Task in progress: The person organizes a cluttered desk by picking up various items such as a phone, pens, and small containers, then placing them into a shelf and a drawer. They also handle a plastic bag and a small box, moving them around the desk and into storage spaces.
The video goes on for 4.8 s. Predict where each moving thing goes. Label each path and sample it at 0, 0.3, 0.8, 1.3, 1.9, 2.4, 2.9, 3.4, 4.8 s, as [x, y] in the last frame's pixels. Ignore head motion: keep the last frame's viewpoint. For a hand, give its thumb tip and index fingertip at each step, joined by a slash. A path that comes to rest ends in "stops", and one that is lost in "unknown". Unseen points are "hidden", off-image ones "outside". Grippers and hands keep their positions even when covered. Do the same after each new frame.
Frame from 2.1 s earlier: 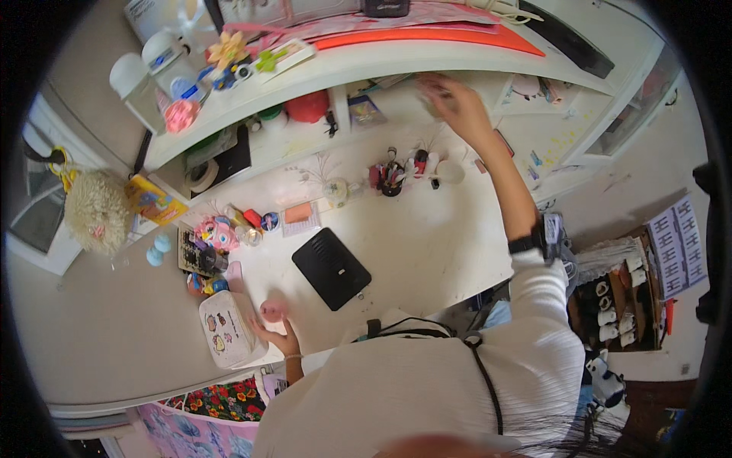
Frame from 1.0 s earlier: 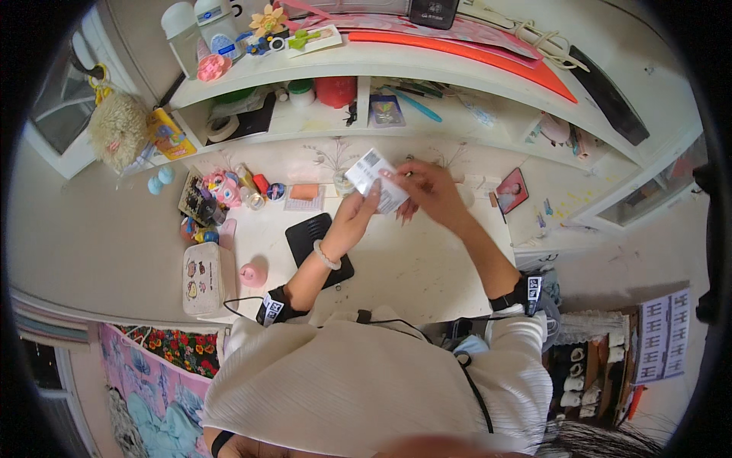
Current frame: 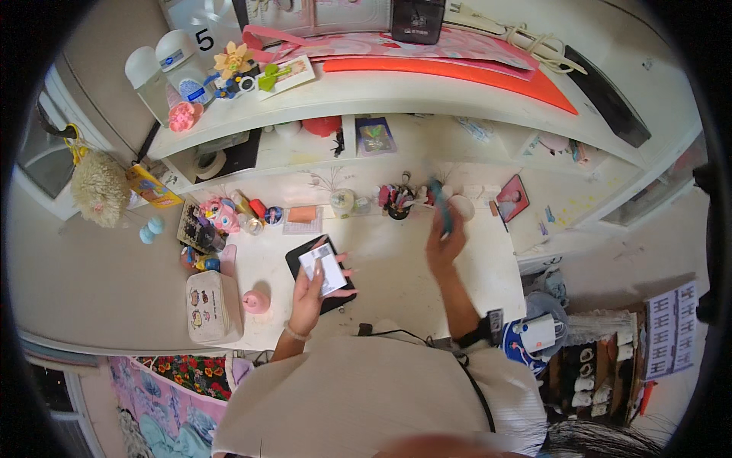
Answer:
white printed card: [324, 269] [381, 265] [318, 265] [304, 277] [323, 279] [301, 285] [308, 295] [300, 303] [283, 341]
blue toothbrush: [439, 203] [381, 244] [313, 270] [295, 281] [313, 283] [293, 291] [297, 297] [288, 303] [273, 343]
small clear tube with blue label: [474, 128] [474, 128] [474, 128] hidden hidden [470, 126] [496, 129] [438, 199] hidden
left hand: [316, 268]/[323, 246] [373, 266]/[387, 248] [310, 262]/[321, 244] [293, 268]/[305, 257] [315, 272]/[328, 262] [295, 278]/[306, 268] [303, 291]/[315, 281] [291, 299]/[300, 290] [274, 339]/[277, 329]
right hand: [439, 213]/[445, 198] [405, 263]/[404, 246] [368, 250]/[363, 237] [473, 107]/[478, 88] [477, 127]/[472, 114] [472, 130]/[480, 120] [496, 144]/[500, 133] [434, 213]/[434, 207] [411, 185]/[411, 182]

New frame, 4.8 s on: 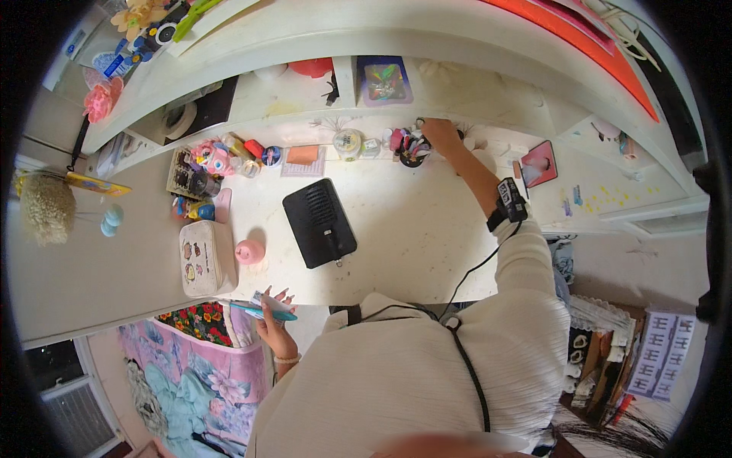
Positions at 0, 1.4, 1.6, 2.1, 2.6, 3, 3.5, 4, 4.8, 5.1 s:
white printed card: [272, 303] [276, 259] [267, 266] [303, 243] [373, 199] [373, 198] [310, 220] [338, 216] [336, 206] [325, 217]
blue toothbrush: [261, 309] [263, 263] [255, 271] [289, 246] [363, 200] [358, 191] [302, 226] [325, 223] [318, 214] [307, 227]
short white cable: [531, 101] hidden hidden hidden [484, 187] [428, 243] [343, 262] [350, 268] [350, 248] [341, 256]
clear bag of white pieces: [437, 71] [437, 71] [437, 71] [437, 71] [437, 71] [437, 71] [437, 71] [383, 121] [311, 200] [296, 215]
left hand: [263, 303]/[268, 290] [271, 256]/[279, 242] [262, 266]/[263, 250] [298, 243]/[313, 227] [381, 205]/[409, 180] [366, 201]/[388, 183] [298, 216]/[317, 196] [328, 214]/[310, 181] [322, 200]/[319, 171] [309, 210]/[301, 182]
right hand: [429, 131]/[429, 128] [496, 71]/[502, 51] [496, 63]/[500, 54] [533, 73]/[538, 56] [486, 177]/[476, 147] [405, 211]/[387, 197] [447, 127]/[456, 82] [465, 160]/[454, 136] [425, 125]/[420, 103] [459, 52]/[464, 30]

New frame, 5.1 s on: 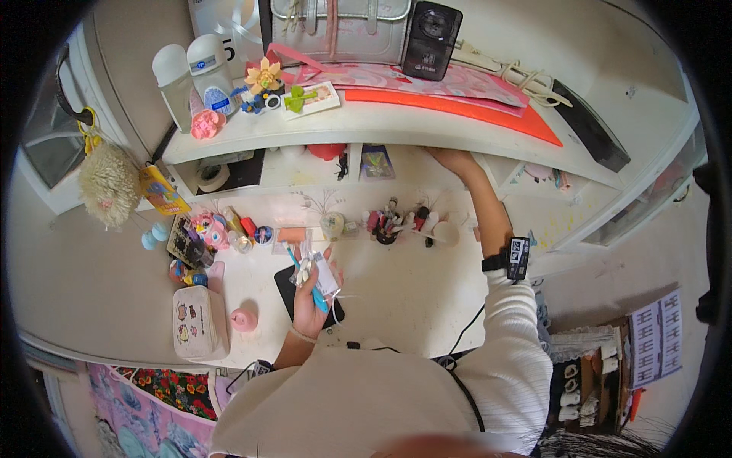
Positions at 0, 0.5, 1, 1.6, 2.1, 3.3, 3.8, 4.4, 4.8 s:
white printed card: [325, 276] [321, 289] [355, 285] hidden hidden hidden hidden hidden hidden
blue toothbrush: [310, 285] [306, 297] [338, 283] [326, 288] [306, 300] [294, 302] [290, 321] [287, 307] [290, 317]
short white cable: [340, 309] [345, 312] [381, 333] [370, 303] [353, 310] [338, 315] [336, 322] [335, 310] [337, 317]
clear bag of white pieces: [305, 269] [302, 284] [333, 270] [320, 268] [301, 283] [302, 289] [298, 308] [290, 291] [298, 305]
green and white packet: hidden hidden [352, 264] [343, 278] [324, 294] [310, 301] [303, 317] [300, 305] [305, 312]
thin black brush: hidden hidden [400, 140] [400, 140] hidden [632, 132] [595, 111] hidden hidden
left hand: [313, 269]/[304, 248] [310, 281]/[317, 264] [340, 268]/[349, 251] [331, 271]/[330, 252] [313, 282]/[311, 264] [299, 289]/[302, 272] [290, 306]/[290, 288] [287, 293]/[288, 276] [294, 304]/[292, 286]
right hand: [422, 140]/[425, 122] [438, 145]/[448, 128] [366, 284]/[362, 272] [420, 208]/[421, 194] [409, 144]/[410, 130] [640, 146]/[636, 136] [601, 128]/[599, 112] [618, 109]/[617, 94] [602, 117]/[599, 111]

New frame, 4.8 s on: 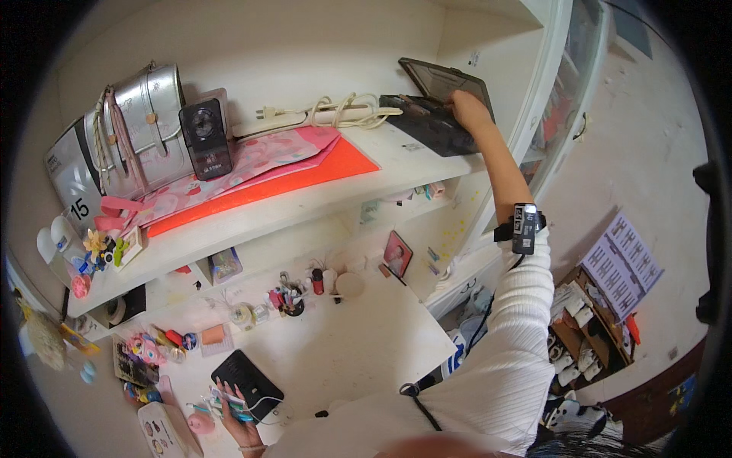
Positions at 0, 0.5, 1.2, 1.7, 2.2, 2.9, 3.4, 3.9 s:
blue toothbrush: [225, 412] [244, 415] [226, 428] [220, 419] [215, 435] [227, 413] [223, 402] [224, 405]
short white cable: [267, 401] [281, 418] [270, 418] [271, 414] [255, 426] [265, 412] [266, 397] [266, 400]
clear bag of white pieces: [215, 403] [233, 405] [217, 416] [212, 409] [204, 425] [218, 400] [215, 387] [215, 390]
green and white packet: [237, 404] [255, 408] [238, 419] [234, 410] [226, 429] [240, 408] [236, 395] [236, 399]
black hinged case: [438, 117] [425, 126] [423, 125] [427, 124] [427, 124] [427, 124] [434, 119] [435, 117]
dark pen: hidden hidden [244, 221] [276, 208] [274, 211] [456, 111] hidden hidden
left hand: [223, 400]/[218, 384] [239, 402]/[231, 389] [222, 415]/[215, 399] [221, 409]/[210, 389] [210, 423]/[204, 407] [225, 399]/[221, 383] [222, 390]/[217, 374] [222, 393]/[217, 377]
right hand: [453, 102]/[448, 98] [449, 130]/[437, 119] [456, 127]/[455, 109] [270, 219]/[275, 201] [267, 219]/[280, 204] [438, 151]/[421, 166] [449, 88]/[448, 98] [454, 111]/[461, 111]

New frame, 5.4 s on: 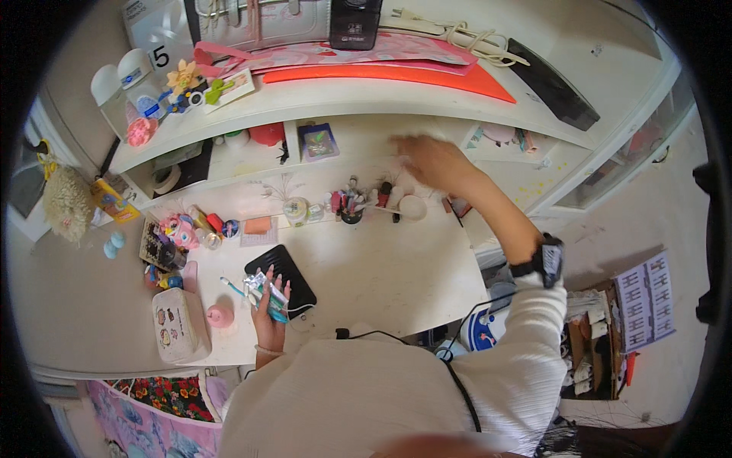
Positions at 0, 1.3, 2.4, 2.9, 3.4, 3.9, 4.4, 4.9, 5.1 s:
blue toothbrush: [257, 301] [245, 330] [184, 353] [177, 358] [186, 354] [187, 357] [195, 352] [226, 347] [235, 348]
short white cable: [303, 308] [287, 327] hidden hidden hidden hidden hidden [263, 341] [275, 338]
clear bag of white pieces: [254, 286] [240, 317] [175, 339] [169, 345] [178, 340] [179, 343] [187, 337] [220, 334] [227, 336]
green and white packet: [277, 299] [261, 321] [192, 347] [187, 353] [196, 349] [197, 351] [206, 345] [242, 340] [251, 339]
small white plastic item: hidden [410, 122] [219, 141] [219, 151] [209, 138] [205, 157] [200, 163] stops
left hand: [264, 290]/[258, 272] [249, 316]/[241, 301] [181, 340]/[179, 325] [175, 346]/[174, 330] [184, 340]/[183, 326] [185, 345]/[185, 329] [193, 338]/[191, 323] [228, 332]/[220, 319] [237, 333]/[229, 320]
right hand: [414, 164]/[406, 148] [414, 134]/[410, 114] [212, 146]/[215, 119] [216, 157]/[221, 132] [202, 145]/[209, 133] [200, 165]/[202, 144] [260, 189]/[265, 180] [353, 103]/[355, 90] [358, 111]/[359, 96]

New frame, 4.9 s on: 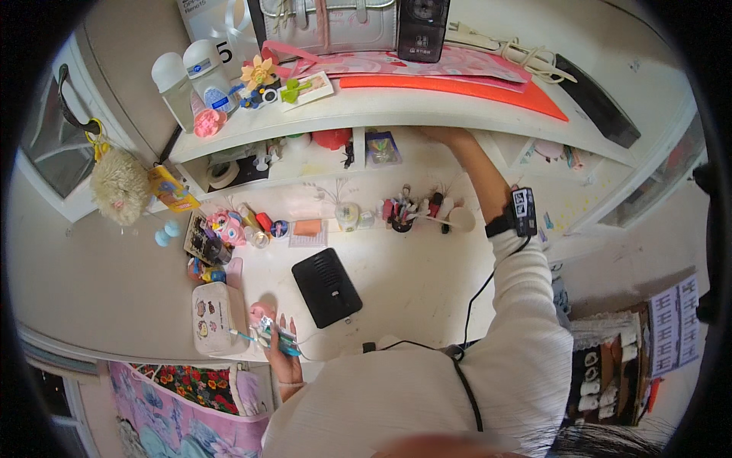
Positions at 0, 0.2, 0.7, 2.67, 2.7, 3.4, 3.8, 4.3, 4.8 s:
blue toothbrush: [269, 343] [278, 345] [275, 342] [276, 338] [277, 338] [277, 344] [278, 341] [279, 334] [283, 332]
short white cable: [307, 341] [320, 339] [321, 340] [323, 358] [323, 358] [324, 339] [324, 341] hidden hidden
clear bag of white pieces: [263, 331] [271, 333] [270, 330] [272, 325] [273, 325] [270, 331] [273, 328] [274, 321] [277, 321]
green and white packet: [286, 338] [295, 338] [294, 337] [295, 335] [295, 335] [294, 339] [296, 336] [297, 332] [301, 330]
small shiny metal clip: hidden hidden hidden [455, 120] [455, 120] [429, 122] [430, 124] [431, 127] [406, 165]
left hand: [273, 330]/[265, 316] [282, 331]/[274, 317] [282, 329]/[273, 316] [283, 325]/[275, 309] [283, 325]/[275, 309] [282, 330]/[273, 317] [283, 326]/[274, 313] [286, 320]/[276, 307] [289, 319]/[281, 306]
right hand: [411, 113]/[412, 100] [414, 121]/[415, 106] [429, 113]/[431, 99] [461, 96]/[451, 96] [459, 96]/[450, 97] [427, 109]/[430, 105] [424, 115]/[424, 115] [432, 105]/[423, 111] [390, 174]/[378, 151]

